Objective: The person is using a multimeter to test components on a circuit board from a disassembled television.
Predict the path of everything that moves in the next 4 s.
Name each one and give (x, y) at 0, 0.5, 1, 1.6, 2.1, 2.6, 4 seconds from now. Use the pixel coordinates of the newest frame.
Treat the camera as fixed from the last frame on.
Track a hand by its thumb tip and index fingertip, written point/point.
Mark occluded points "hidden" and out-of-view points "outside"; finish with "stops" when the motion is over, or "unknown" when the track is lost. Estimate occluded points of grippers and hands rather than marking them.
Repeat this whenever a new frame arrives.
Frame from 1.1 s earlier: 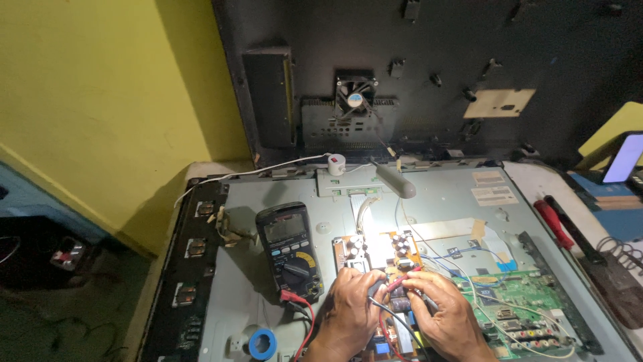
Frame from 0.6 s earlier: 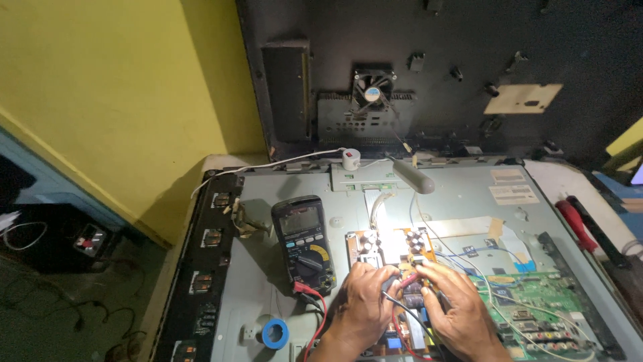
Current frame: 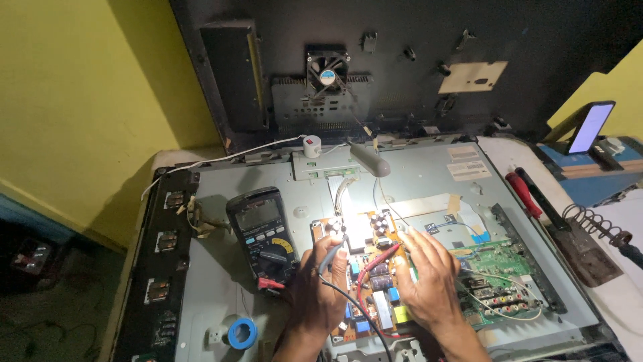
orange power supply circuit board: (362, 274) (363, 272) (369, 268) (377, 264) stops
dark gray multimeter probe: (329, 258) (321, 258) (307, 261) stops
red multimeter probe: (383, 256) (382, 256) (384, 261) (398, 263) stops
left hand: (338, 254)/(338, 245) (333, 251)/(339, 253) (316, 255)/(331, 248) stops
right hand: (400, 264)/(399, 234) (394, 256)/(404, 237) (399, 249)/(403, 236) (413, 246)/(418, 229) stops

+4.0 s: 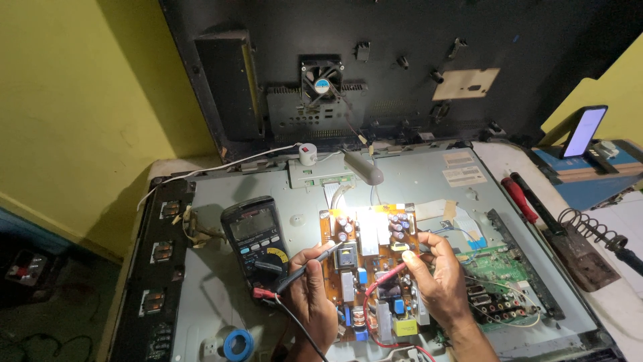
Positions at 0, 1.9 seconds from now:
orange power supply circuit board: (373, 271) (371, 287)
dark gray multimeter probe: (305, 268) (299, 285)
left hand: (310, 265)/(323, 254) (260, 318)/(261, 310)
right hand: (409, 256)/(415, 237) (396, 265)/(394, 248)

